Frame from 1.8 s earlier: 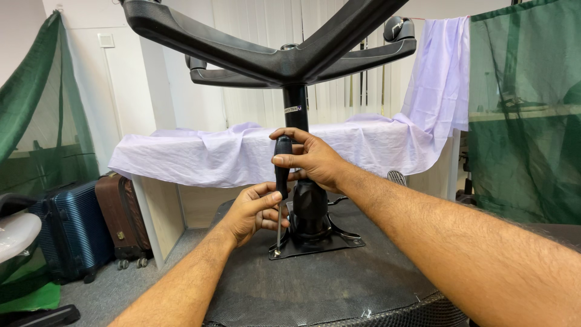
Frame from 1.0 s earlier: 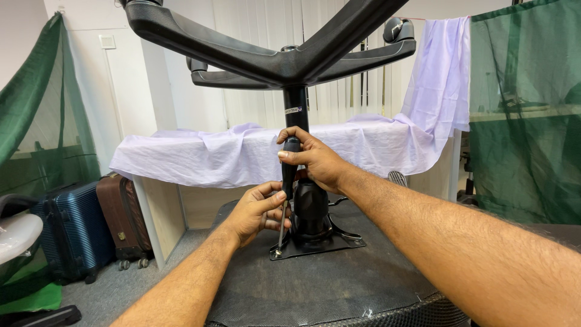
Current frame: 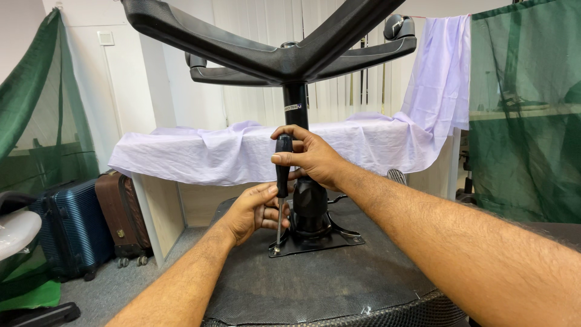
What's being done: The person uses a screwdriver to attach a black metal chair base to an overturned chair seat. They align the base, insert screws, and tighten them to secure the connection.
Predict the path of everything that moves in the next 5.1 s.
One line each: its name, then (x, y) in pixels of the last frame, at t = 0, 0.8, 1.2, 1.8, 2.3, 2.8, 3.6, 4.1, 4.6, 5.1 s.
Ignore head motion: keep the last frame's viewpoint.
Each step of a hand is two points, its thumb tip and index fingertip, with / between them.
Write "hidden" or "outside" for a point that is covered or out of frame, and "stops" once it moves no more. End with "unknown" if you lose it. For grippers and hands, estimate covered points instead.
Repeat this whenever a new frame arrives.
right hand: (273, 157)/(272, 139) (273, 158)/(270, 136) (279, 148)/(270, 133) (278, 144)/(268, 130) (274, 154)/(267, 138) (284, 140)/(275, 128) (279, 145)/(272, 133) (278, 145)/(272, 134) (276, 149)/(276, 138) (280, 142)/(274, 136)

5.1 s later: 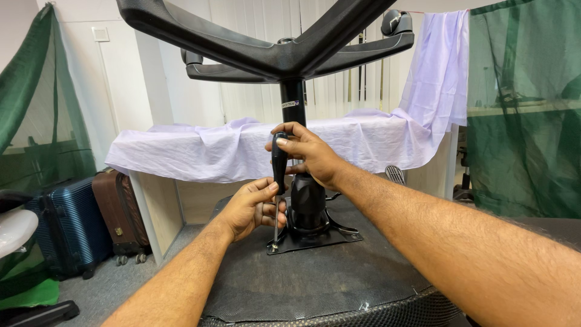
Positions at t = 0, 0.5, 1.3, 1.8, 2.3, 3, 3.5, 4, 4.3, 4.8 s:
left hand: (276, 182)/(286, 189) (276, 179)/(288, 185) (280, 181)/(290, 189) (276, 177)/(293, 187) (273, 177)/(291, 190) (268, 171)/(286, 188) (271, 174)/(289, 185) (266, 174)/(282, 189) stops
right hand: (278, 139)/(272, 133) (271, 156)/(272, 138) (274, 152)/(277, 140) (275, 147)/(273, 140) (280, 140)/(273, 134) (276, 147)/(270, 128) (275, 151)/(270, 132) stops

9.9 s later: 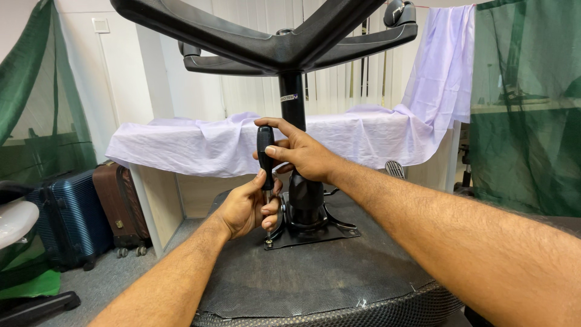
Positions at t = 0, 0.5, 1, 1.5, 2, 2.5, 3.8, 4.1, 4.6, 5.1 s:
left hand: (259, 166)/(278, 192) (259, 169)/(276, 191) (261, 167)/(276, 197) (260, 167)/(280, 195) (258, 165)/(278, 199) (259, 166)/(276, 200) (270, 178)/(274, 182) (269, 177)/(277, 182) (270, 171)/(283, 179) (268, 172)/(277, 181)
right hand: (269, 148)/(258, 122) (263, 161)/(259, 131) (266, 148)/(261, 128) (265, 153)/(269, 131) (266, 152)/(259, 128) (271, 147)/(258, 119) (267, 153)/(260, 123) (270, 149)/(262, 117) (270, 150)/(264, 124) (269, 151)/(262, 119)

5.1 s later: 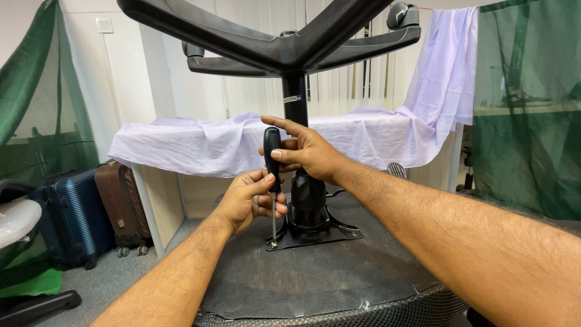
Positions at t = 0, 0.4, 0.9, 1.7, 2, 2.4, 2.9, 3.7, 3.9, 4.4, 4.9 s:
left hand: (270, 172)/(278, 181) (277, 181)/(282, 181) (273, 176)/(286, 183) (268, 173)/(286, 183) (278, 179)/(285, 184) (271, 177)/(286, 186) (271, 179)/(277, 184) (274, 180)/(279, 185) stops
right hand: (272, 152)/(264, 119) (269, 158)/(266, 126) (269, 151)/(265, 129) (270, 155)/(266, 129) (268, 154)/(271, 132) (272, 152)/(266, 129) (276, 144)/(267, 119) (276, 141)/(266, 120) (273, 146)/(267, 125) (278, 145)/(269, 122) (278, 150)/(271, 116)

